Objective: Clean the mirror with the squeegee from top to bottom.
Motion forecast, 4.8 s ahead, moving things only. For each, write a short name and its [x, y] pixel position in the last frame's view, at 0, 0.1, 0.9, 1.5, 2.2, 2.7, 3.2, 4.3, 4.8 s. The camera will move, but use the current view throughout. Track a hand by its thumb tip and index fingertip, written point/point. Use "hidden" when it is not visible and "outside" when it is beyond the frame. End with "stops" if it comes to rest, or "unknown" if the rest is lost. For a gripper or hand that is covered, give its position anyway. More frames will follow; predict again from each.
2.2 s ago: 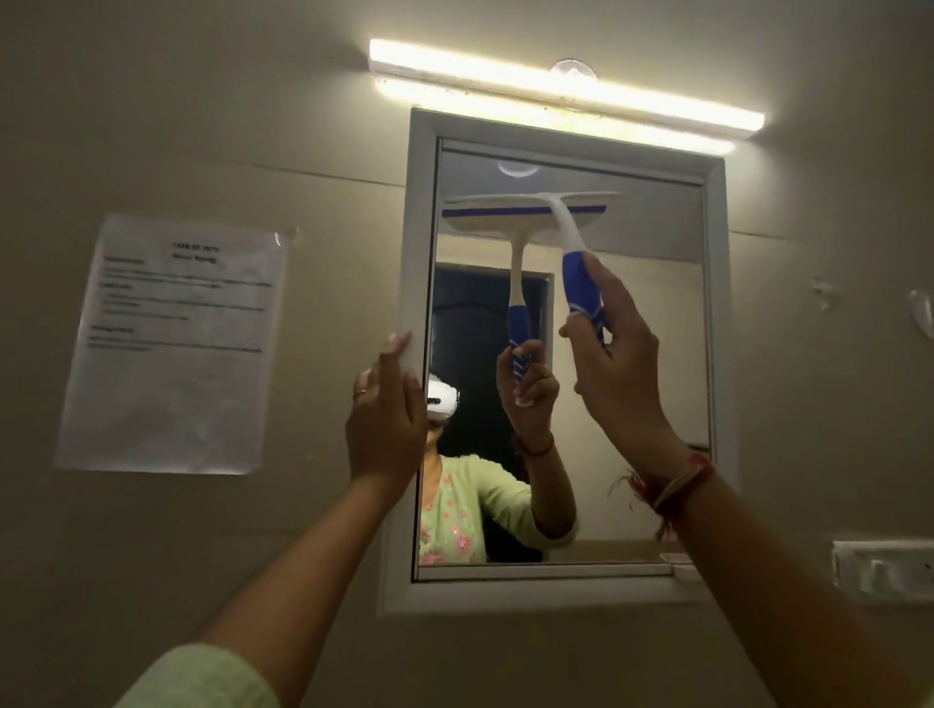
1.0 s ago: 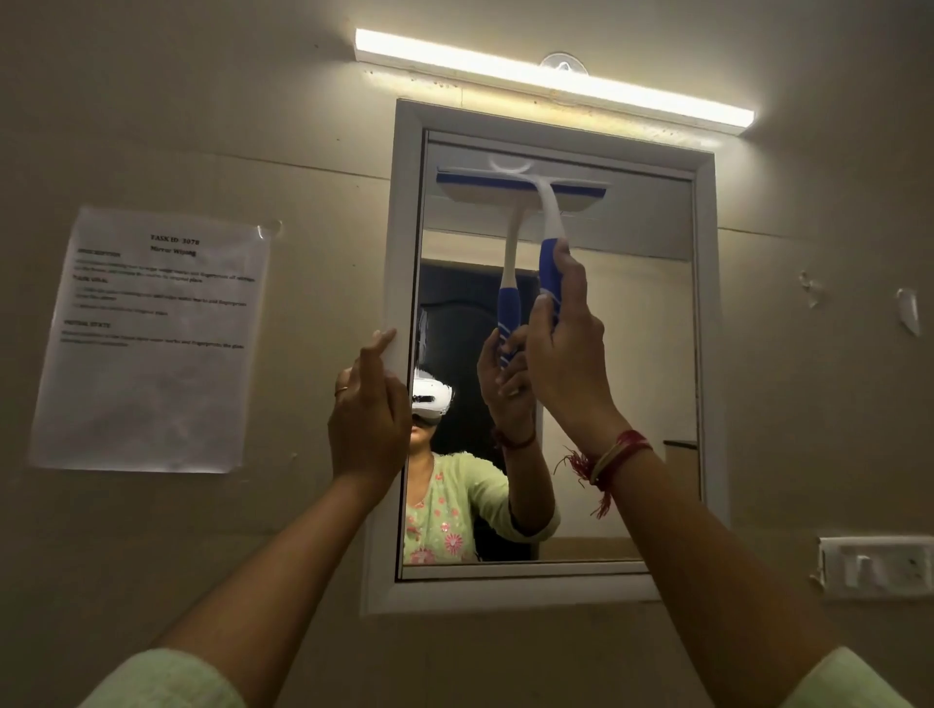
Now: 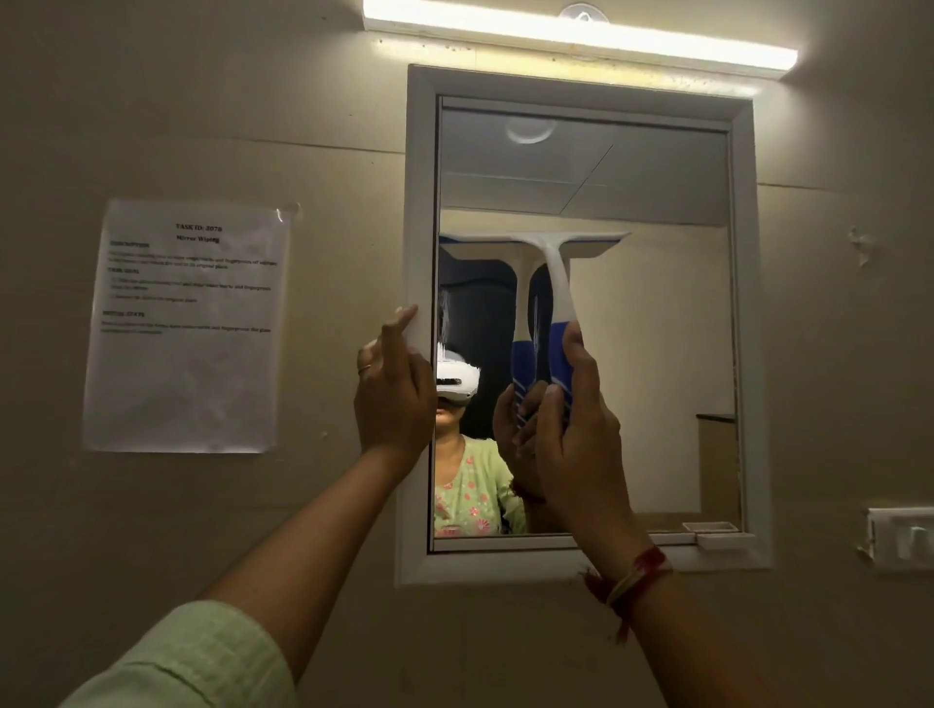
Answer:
white and blue squeegee: [562, 307] [562, 322] [562, 417] [561, 511] [558, 618] [563, 667] [589, 654] [666, 190] [661, 173]
left hand: [410, 347]/[407, 310] [409, 348]/[408, 311] [410, 347]/[406, 311] [404, 349]/[403, 320] [402, 351]/[399, 328] [405, 350]/[396, 325] [405, 348]/[395, 323] [415, 371]/[411, 361] [421, 372]/[413, 347]
right hand: [545, 384]/[568, 322] [547, 399]/[570, 337] [543, 508]/[562, 448] [536, 612]/[568, 543] outside/[560, 659] outside/[570, 705] outside [638, 265]/[680, 216] [641, 233]/[668, 199]

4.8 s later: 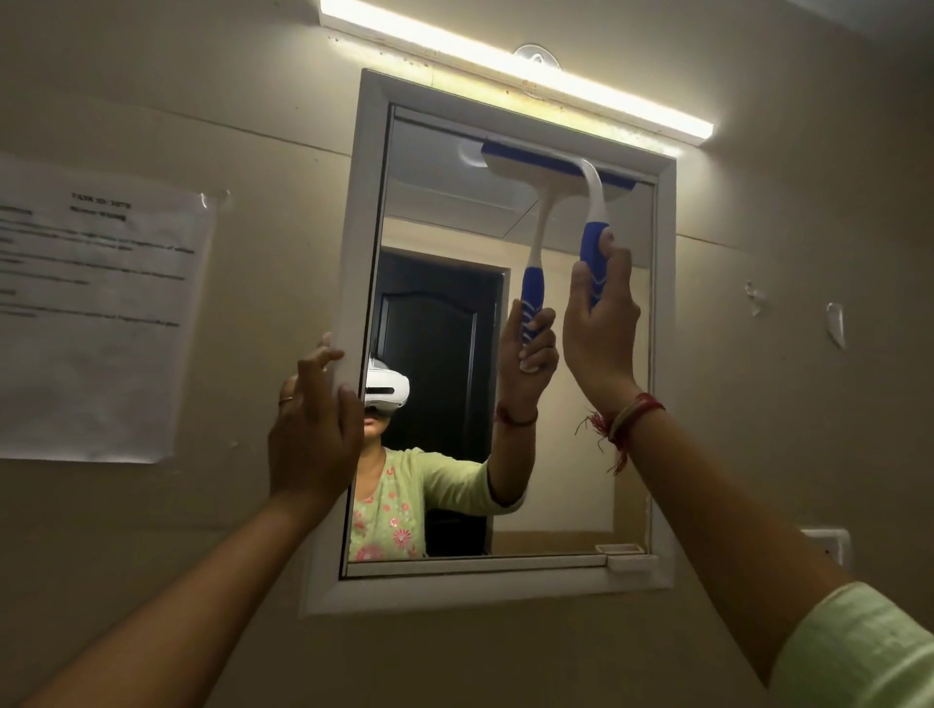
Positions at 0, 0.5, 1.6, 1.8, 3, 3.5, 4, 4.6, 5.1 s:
white and blue squeegee: [597, 213] [599, 234] [585, 369] [583, 390] [558, 561] [555, 605] [553, 647] [557, 701] [610, 609]
right hand: [576, 266]/[602, 238] [586, 288]/[606, 258] [566, 435]/[595, 393] [567, 458]/[600, 413] [545, 661]/[568, 596] [536, 707]/[563, 643] outside/[563, 683] outside outside/[628, 656]

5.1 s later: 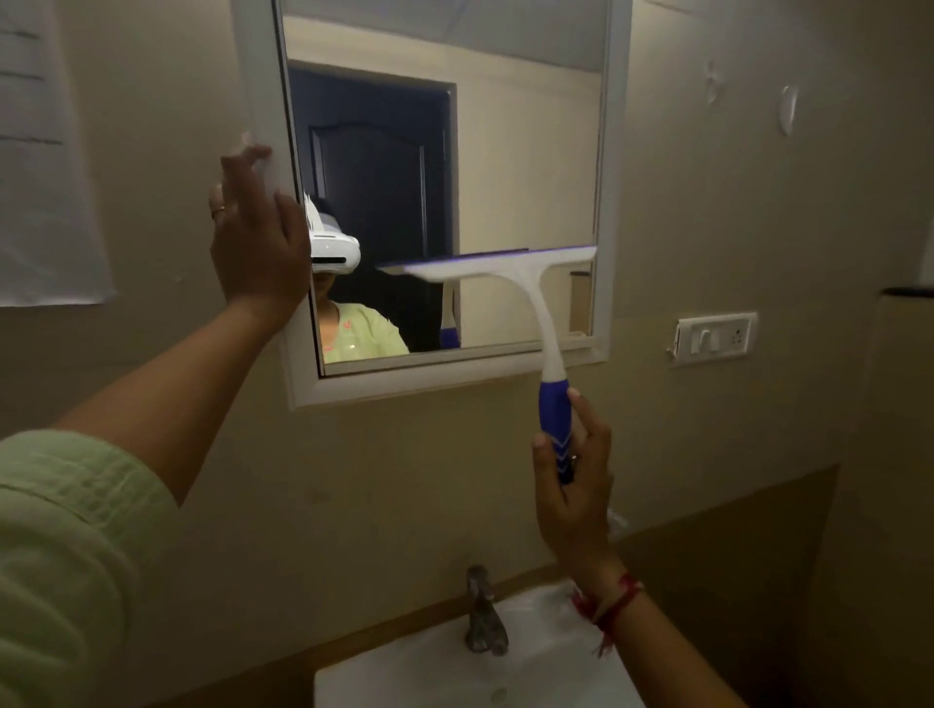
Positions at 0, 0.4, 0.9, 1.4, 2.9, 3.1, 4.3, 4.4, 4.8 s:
white and blue squeegee: [552, 362] [606, 129] outside outside [582, 143] [580, 185] [573, 314] [571, 315] [574, 377]
left hand: [274, 195]/[258, 156] [276, 189]/[253, 124] [279, 196]/[258, 127] [279, 191]/[262, 130] [278, 185]/[261, 128] [276, 188]/[259, 128] [270, 192]/[254, 135] [271, 190]/[254, 133] [268, 189]/[249, 142]
right hand: [539, 435]/[565, 391] [615, 219]/[633, 167] [603, 39]/outside [565, 25]/outside [566, 220]/[609, 159] [563, 260]/[602, 202] [559, 383]/[593, 334] [554, 385]/[587, 336] [559, 443]/[589, 395]

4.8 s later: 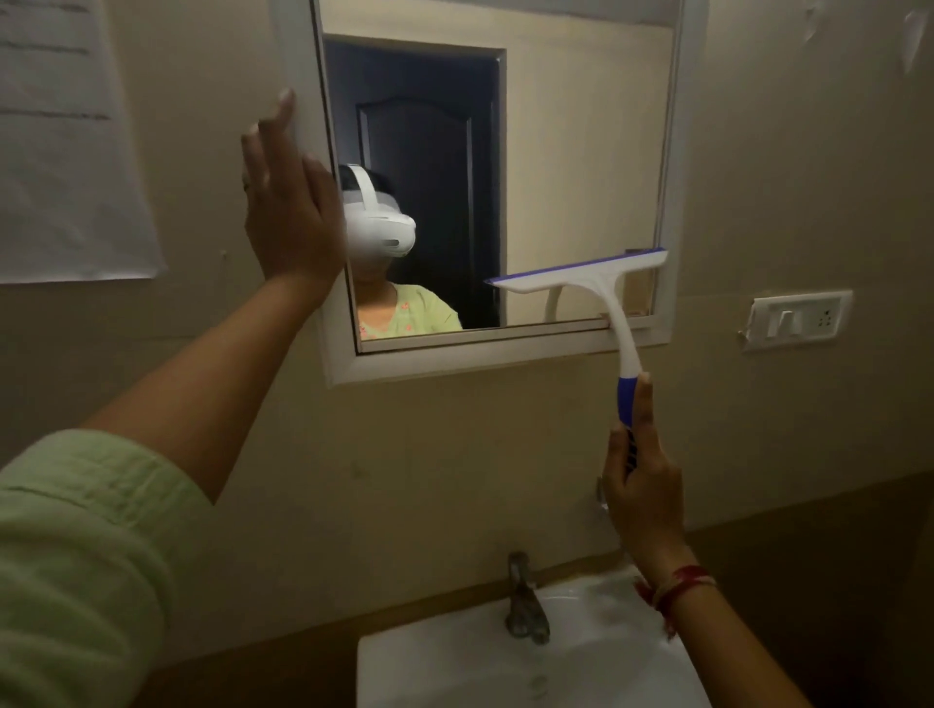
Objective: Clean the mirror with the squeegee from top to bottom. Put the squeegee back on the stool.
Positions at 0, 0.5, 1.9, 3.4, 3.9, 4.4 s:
white and blue squeegee: [629, 359] [625, 401] [618, 384] outside outside outside
left hand: [298, 153]/[279, 102] [298, 150]/[282, 104] [303, 156]/[288, 120] outside outside outside
right hand: [609, 432]/[647, 380] [611, 473]/[651, 423] [598, 474]/[630, 414] outside outside outside

